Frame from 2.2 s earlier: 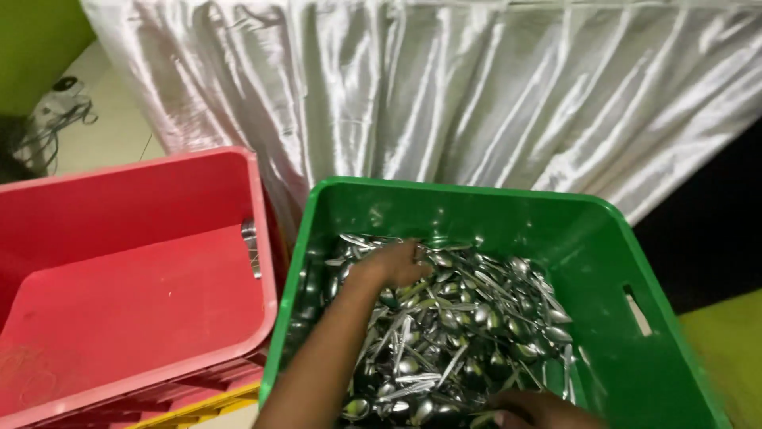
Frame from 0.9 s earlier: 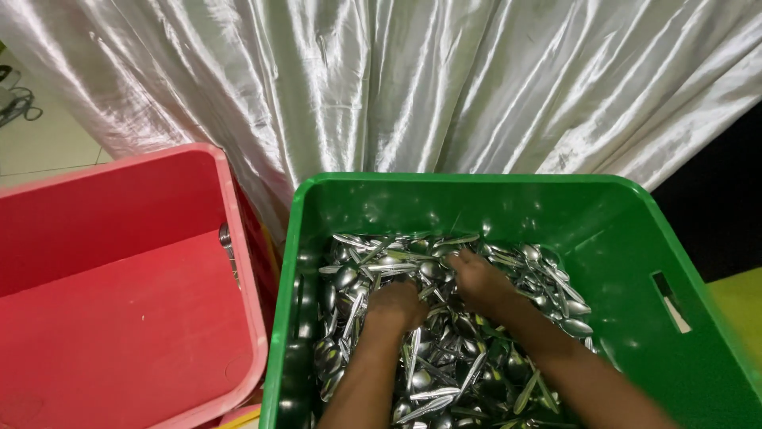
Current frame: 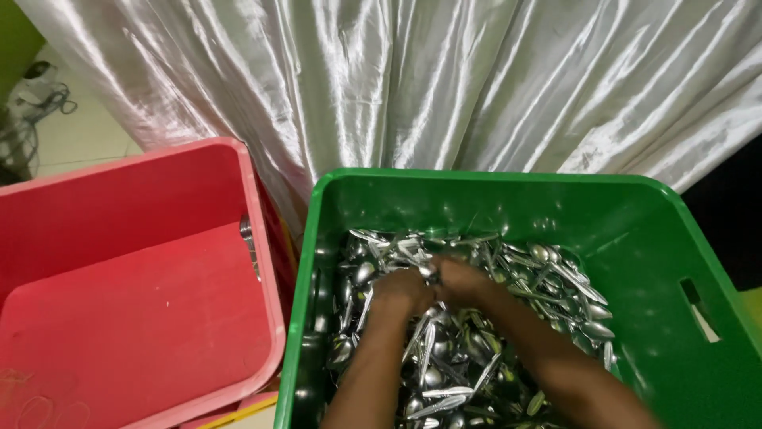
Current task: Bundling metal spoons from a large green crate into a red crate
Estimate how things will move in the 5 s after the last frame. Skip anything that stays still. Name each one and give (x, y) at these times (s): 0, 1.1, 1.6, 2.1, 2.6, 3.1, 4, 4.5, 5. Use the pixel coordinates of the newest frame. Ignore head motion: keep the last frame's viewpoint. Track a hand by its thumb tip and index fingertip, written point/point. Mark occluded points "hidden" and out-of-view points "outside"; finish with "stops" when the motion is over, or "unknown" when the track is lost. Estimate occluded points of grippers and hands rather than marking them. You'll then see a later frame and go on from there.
bunch of metal spoons: (429, 276) (471, 268) (465, 279) (448, 245) (479, 256) (510, 265) (511, 267) (531, 273) (541, 272)
left hand: (431, 287)/(417, 294) (455, 222)/(486, 261) (449, 248)/(470, 270) (477, 248)/(455, 256) (507, 267)/(493, 263) (486, 257)/(500, 289) (495, 279)/(482, 291) (502, 278)/(499, 320) (431, 332)/(435, 304)
right hand: (430, 291)/(430, 278) (501, 259)/(489, 252) (480, 289)/(454, 279) (537, 243)/(523, 226) (509, 241)/(490, 246) (500, 255)/(508, 254) (512, 256)/(506, 234) (542, 228)/(541, 223) (568, 219)/(563, 212)

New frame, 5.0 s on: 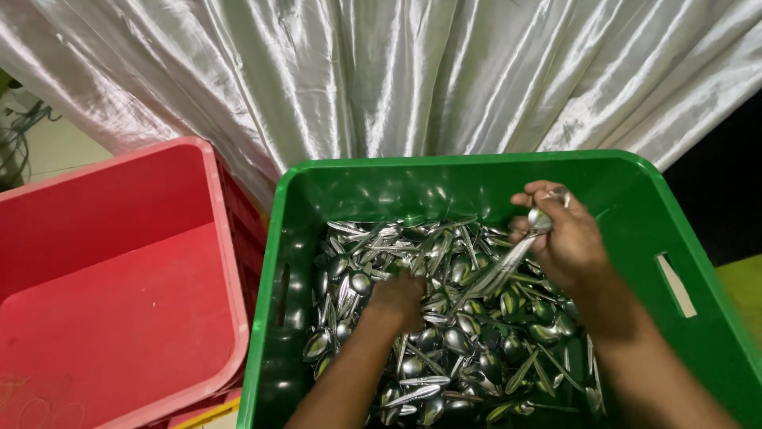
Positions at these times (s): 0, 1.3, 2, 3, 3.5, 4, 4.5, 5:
bunch of metal spoons: (514, 250) (527, 244) (494, 264) (532, 250) (523, 235) (545, 244) (472, 267) (519, 241)
left hand: (414, 319)/(418, 291) (450, 289)/(445, 275) (444, 219)/(437, 211) (448, 280)/(452, 285) (457, 269)/(454, 273) (443, 307)/(441, 285) (441, 251)/(450, 238) (428, 312)/(418, 297)
right hand: (538, 194)/(533, 187) (546, 208)/(555, 187) (493, 204)/(494, 223) (524, 197)/(532, 199) (545, 193)/(540, 181) (552, 204)/(553, 183) (456, 276)/(452, 258) (531, 196)/(532, 199)

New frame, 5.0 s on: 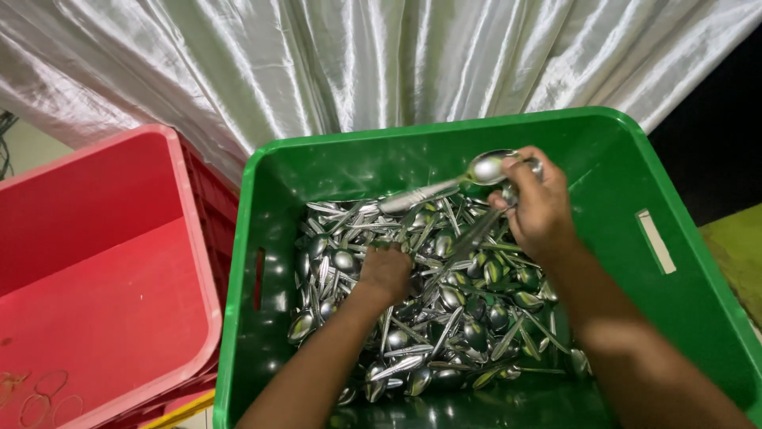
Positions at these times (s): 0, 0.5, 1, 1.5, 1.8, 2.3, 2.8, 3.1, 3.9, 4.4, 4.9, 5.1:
bunch of metal spoons: (494, 209) (507, 212) (439, 246) (460, 246) (450, 230) (466, 230) (475, 232) (427, 247) (462, 231) (448, 223) (464, 237) (470, 236)
left hand: (412, 288)/(403, 273) (404, 209)/(404, 224) (417, 216)/(428, 240) (346, 260)/(336, 234) (379, 227)/(375, 229) (399, 230)/(399, 236) (390, 279)/(375, 260) (408, 235)/(407, 247) (402, 274)/(399, 247) (414, 232)/(411, 213) (384, 232)/(376, 227) (374, 248)/(361, 231)
right hand: (504, 160)/(506, 163) (527, 154)/(527, 142) (426, 252)/(412, 216) (449, 216)/(437, 198) (423, 246)/(424, 214) (448, 213)/(439, 179) (467, 215)/(455, 196) (413, 260)/(408, 234) (447, 207)/(440, 195) (421, 249)/(428, 212) (454, 214)/(446, 179) (451, 210)/(445, 196)

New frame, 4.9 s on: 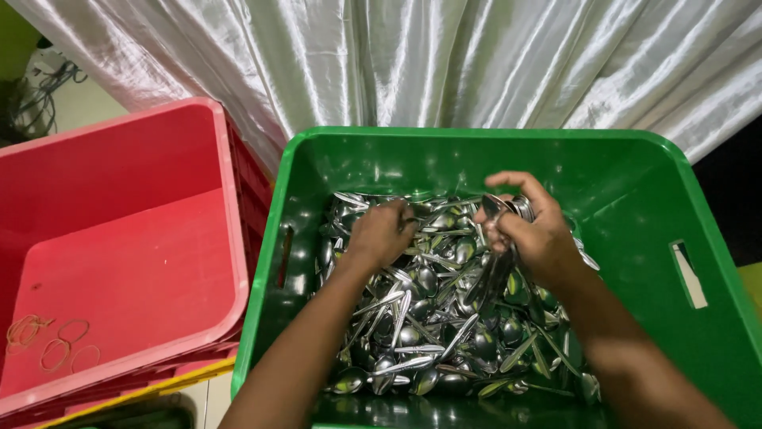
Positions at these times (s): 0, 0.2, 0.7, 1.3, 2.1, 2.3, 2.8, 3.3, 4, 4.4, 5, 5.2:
bunch of metal spoons: (502, 244) (507, 244) (496, 237) (511, 242) (482, 242) (494, 242) (509, 248) (495, 247) (504, 249) (499, 247) (479, 235) (488, 241)
left hand: (415, 230)/(407, 224) (400, 244)/(390, 226) (460, 224)/(461, 216) (385, 264)/(378, 233) (443, 247)/(460, 219) (443, 248)/(436, 228) (386, 228)/(383, 226) (434, 229)/(442, 223) (392, 242)/(381, 239) (394, 245)/(389, 231) (452, 223)/(454, 217) (452, 218)/(455, 224)
right hand: (496, 220)/(491, 185) (492, 216)/(487, 202) (467, 222)/(487, 210) (515, 213)/(518, 169) (451, 256)/(463, 236) (478, 234)/(481, 221) (493, 213)/(493, 199) (463, 248)/(474, 224) (486, 217)/(492, 197) (470, 232)/(478, 212) (453, 246)/(466, 220) (467, 246)/(471, 201)

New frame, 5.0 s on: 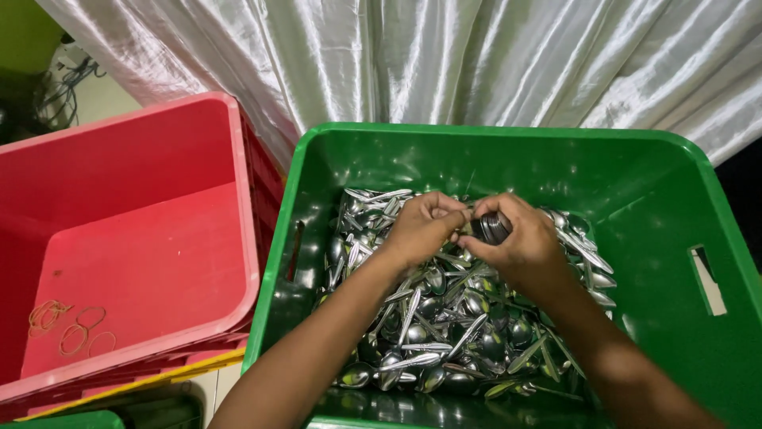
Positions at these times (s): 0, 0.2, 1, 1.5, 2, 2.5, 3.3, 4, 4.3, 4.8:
bunch of metal spoons: (491, 234) (500, 239) (527, 250) (525, 246) (514, 252) (524, 257) (533, 249) (523, 242) (512, 254) (525, 242)
left hand: (463, 220)/(465, 214) (463, 215)/(466, 221) (434, 282)/(443, 261) (437, 268)/(448, 258) (489, 205)/(475, 193) (469, 241)/(465, 235) (430, 280)/(439, 261) (463, 219)/(462, 214) (465, 186)/(487, 211) (429, 266)/(426, 252)
right hand: (464, 243)/(478, 217) (478, 245)/(483, 199) (520, 209)/(514, 182) (515, 211)/(511, 188) (491, 227)/(506, 202) (524, 217)/(525, 187) (546, 206)/(544, 175) (499, 221)/(520, 192) (500, 221)/(510, 198) (526, 194)/(538, 175)

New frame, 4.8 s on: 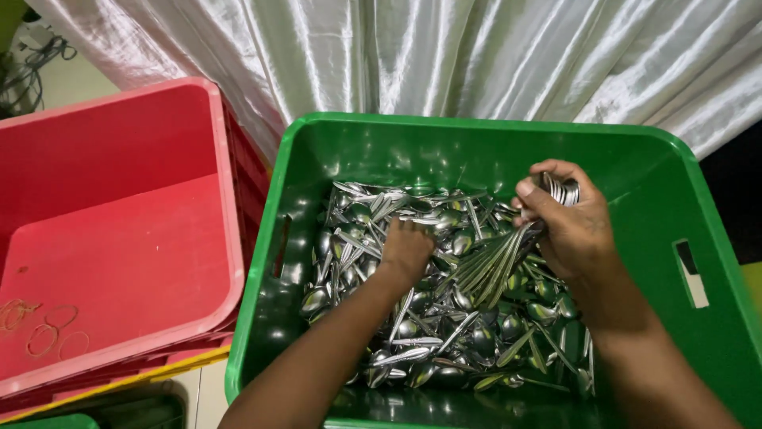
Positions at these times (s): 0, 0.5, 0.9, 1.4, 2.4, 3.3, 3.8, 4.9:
bunch of metal spoons: (522, 236) (525, 238) (505, 246) (499, 252) (508, 234) (511, 222) (506, 228) (521, 220)
metal spoon: hidden hidden hidden hidden (408, 179) (447, 190) hidden hidden
left hand: (422, 259)/(419, 245) (419, 251)/(418, 245) (460, 224)/(467, 216) (411, 203)/(383, 215) (395, 190)/(399, 189) (439, 201)/(448, 203) (477, 233)/(477, 227) (421, 224)/(403, 236)
right hand: (524, 188)/(536, 169) (515, 196)/(527, 180) (477, 246)/(485, 214) (493, 221)/(488, 187) (500, 190)/(509, 174) (543, 167)/(542, 157) (520, 178)/(529, 179) (518, 188)/(535, 157)

